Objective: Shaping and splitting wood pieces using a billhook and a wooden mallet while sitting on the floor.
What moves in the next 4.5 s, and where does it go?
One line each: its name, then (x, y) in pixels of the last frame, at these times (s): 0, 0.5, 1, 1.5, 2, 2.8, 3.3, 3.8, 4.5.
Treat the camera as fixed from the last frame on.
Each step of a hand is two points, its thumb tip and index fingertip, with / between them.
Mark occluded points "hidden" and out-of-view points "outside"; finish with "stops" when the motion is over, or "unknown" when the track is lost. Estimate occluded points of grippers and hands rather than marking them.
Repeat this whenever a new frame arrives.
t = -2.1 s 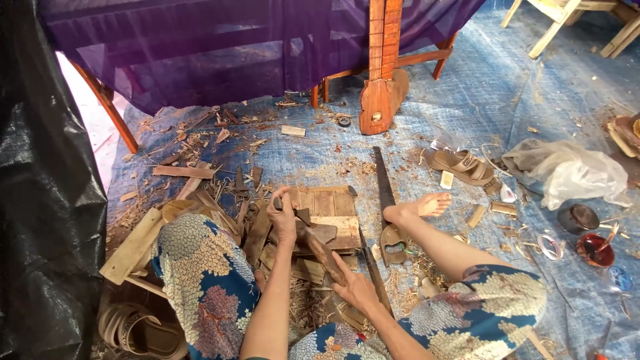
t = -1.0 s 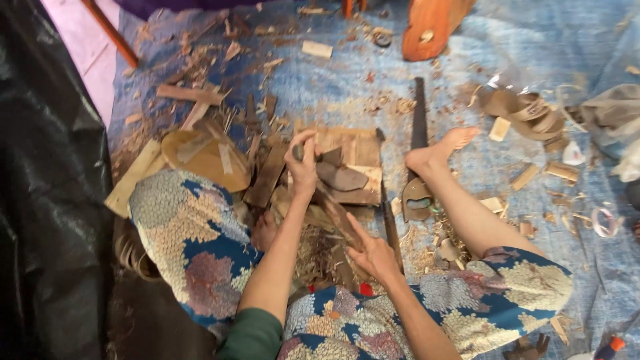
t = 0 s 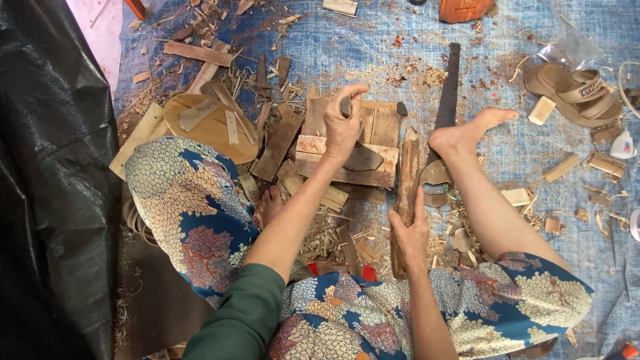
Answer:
wooden club mallet: (406, 195) (400, 193) (408, 47) (384, 59) (349, 94) (350, 91) (365, 87) (405, 69) (383, 140)
wide-bladed metal chisel: (347, 112) (346, 105) (355, 114) (362, 118) (359, 121) (363, 120) (367, 122) (351, 106) (320, 125)
left hand: (360, 94)/(370, 90) (353, 92)/(362, 86) (364, 98)/(368, 91) (370, 109)/(374, 101) (369, 103)/(376, 92) (369, 105)/(377, 92) (371, 110)/(377, 100) (361, 100)/(364, 84) (313, 104)/(316, 92)
right hand: (390, 212)/(421, 188) (386, 211)/(415, 185) (388, 138)/(434, 86) (379, 142)/(421, 82) (374, 136)/(401, 73) (387, 133)/(414, 75) (382, 138)/(400, 81) (372, 143)/(417, 92) (373, 168)/(394, 158)

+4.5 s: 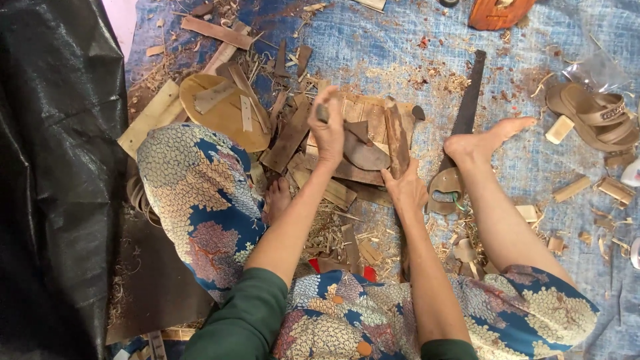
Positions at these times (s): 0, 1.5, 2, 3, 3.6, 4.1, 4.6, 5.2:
wooden club mallet: (397, 142) (399, 143) (399, 143) (403, 134) (357, 58) (353, 78) (350, 105) (398, 38)
wide-bladed metal chisel: (338, 121) (342, 108) (344, 108) (351, 112) (355, 125) (358, 130) (359, 135) (365, 131)
dark curved wood piece: (365, 154) (366, 155) (365, 155) (366, 168) stops
left hand: (333, 99)/(338, 87) (344, 82)/(349, 69) (350, 82)/(352, 71) (364, 97)/(365, 102) (363, 114)/(369, 115) (368, 120)/(374, 119) (372, 126)/(367, 129) (375, 118)/(380, 115)
right hand: (383, 169)/(406, 162) (384, 171)/(406, 163) (384, 172)/(406, 163) (383, 168)/(413, 143) (375, 142)/(403, 66) (386, 141)/(409, 83) (388, 152)/(384, 97) (399, 131)/(434, 64)

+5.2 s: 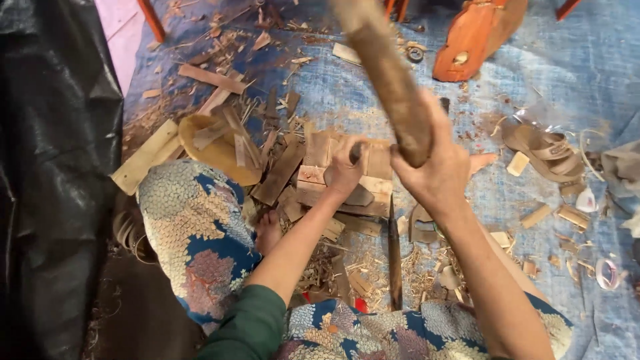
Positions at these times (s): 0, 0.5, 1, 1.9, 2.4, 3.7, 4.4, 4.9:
wooden club mallet: (385, 75) (403, 81) (351, 123) (354, 123) (382, 86) (377, 156) stops
wide-bladed metal chisel: (355, 155) (358, 148) (361, 151) (360, 152) (360, 150) (316, 151) (332, 146) (333, 144)
dark curved wood piece: (356, 194) (356, 194) (356, 194) (356, 194) (356, 194) (347, 179) (350, 181) (350, 183)
left hand: (364, 143)/(369, 140) (368, 146)/(366, 144) (370, 143)/(370, 137) (366, 149)/(372, 140) (365, 144)/(373, 134) (306, 137)/(306, 131) (335, 129)/(343, 124) (343, 132)/(351, 127)
right hand: (389, 153)/(417, 96) (391, 153)/(417, 103) (409, 170)/(420, 122) (381, 167)/(401, 117) (389, 153)/(421, 105) (361, 190)/(385, 176) stops

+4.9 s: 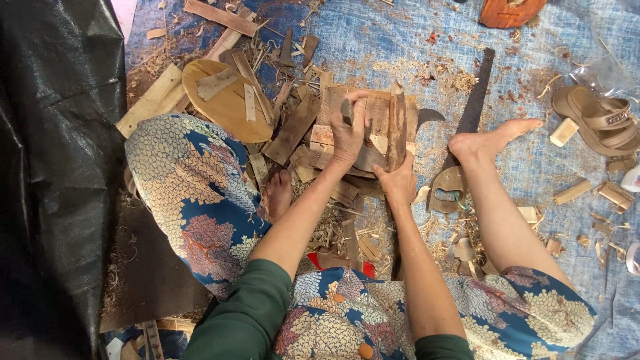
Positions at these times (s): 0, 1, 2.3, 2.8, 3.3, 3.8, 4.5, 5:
wooden club mallet: (397, 130) (409, 44) (357, 89) (359, 89) (421, 78) (408, 128) (408, 126) (394, 119)
wide-bladed metal chisel: (349, 114) (372, 119) (373, 120) (370, 123) (370, 113) (339, 123) (335, 121) (333, 119)
left hand: (361, 101)/(370, 95) (380, 111)/(391, 98) (379, 117)/(382, 107) (377, 121)/(380, 111) (381, 104)/(384, 96) (338, 106)/(338, 96) (328, 100)/(332, 93) (331, 99)/(339, 94)
right hand: (374, 167)/(402, 152) (413, 125)/(452, 56) (407, 123)/(427, 73) (401, 123)/(406, 75) (387, 147)/(428, 103) (384, 167)/(416, 146) (379, 164)/(414, 145) (375, 159)/(406, 134)

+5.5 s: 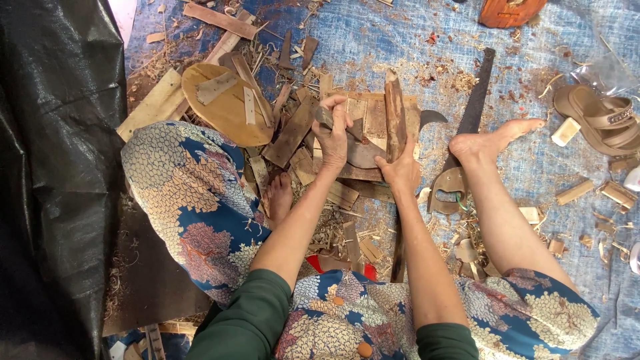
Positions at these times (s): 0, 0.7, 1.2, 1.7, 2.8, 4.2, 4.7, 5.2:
wooden club mallet: (395, 118) (395, 118) (392, 125) (437, 26) (381, 38) (421, 99) (398, 122) (393, 128)
wide-bladed metal chisel: (337, 122) (340, 122) (344, 111) (356, 110) (358, 118) (340, 119) (324, 137) (315, 138)
left hand: (338, 102)/(347, 98) (342, 103)/(352, 99) (351, 101)/(360, 98) (365, 104)/(367, 98) (362, 113)/(370, 107) (346, 104)/(353, 100) (316, 124)/(316, 120) (303, 121)/(304, 117)
right hand: (376, 159)/(407, 134) (376, 159)/(407, 134) (376, 161)/(405, 135) (405, 106)/(454, 47) (398, 112)/(417, 61) (389, 155)/(427, 123) (379, 161)/(408, 142) (375, 165)/(404, 147)

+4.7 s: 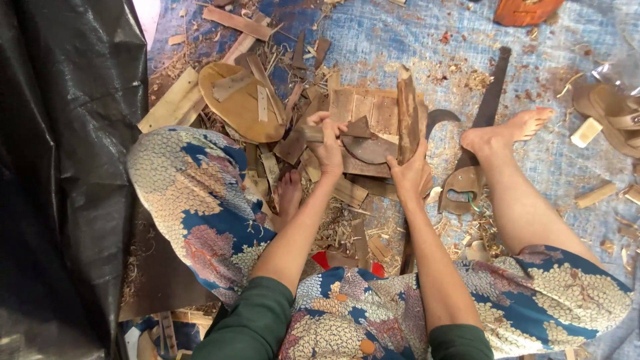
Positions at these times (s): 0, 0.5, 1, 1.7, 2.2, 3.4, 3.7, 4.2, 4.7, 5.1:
wooden club mallet: (408, 117) (404, 123) (407, 124) (406, 126) (405, 125) (404, 130) (402, 130) (409, 124) (408, 123) (388, 108)
wide-bladed metal chisel: (335, 131) (326, 131) (343, 150) (344, 149) (352, 148) (341, 142) (340, 143) (333, 132) (347, 117) (397, 129)
dark curved wood piece: (370, 149) (366, 155) (373, 158) (368, 160) (374, 157) (371, 160) (365, 161) (363, 156) (365, 163) (365, 163)
left hand: (327, 118)/(327, 114) (314, 115)/(315, 111) (353, 134)/(360, 134) (354, 135)/(362, 137) (362, 134)/(370, 135) (342, 129)/(348, 130) (338, 129)/(345, 132) (332, 118)/(335, 114) (363, 124)/(358, 106) (376, 138)/(365, 108)
right hand: (389, 156)/(419, 137) (385, 160)/(415, 143) (385, 159)/(416, 144) (382, 158)/(414, 147) (382, 157)/(412, 146) (383, 160)/(414, 149) (381, 160)/(412, 147) (385, 156)/(415, 144) (393, 159)/(421, 138) (372, 133)/(380, 121)

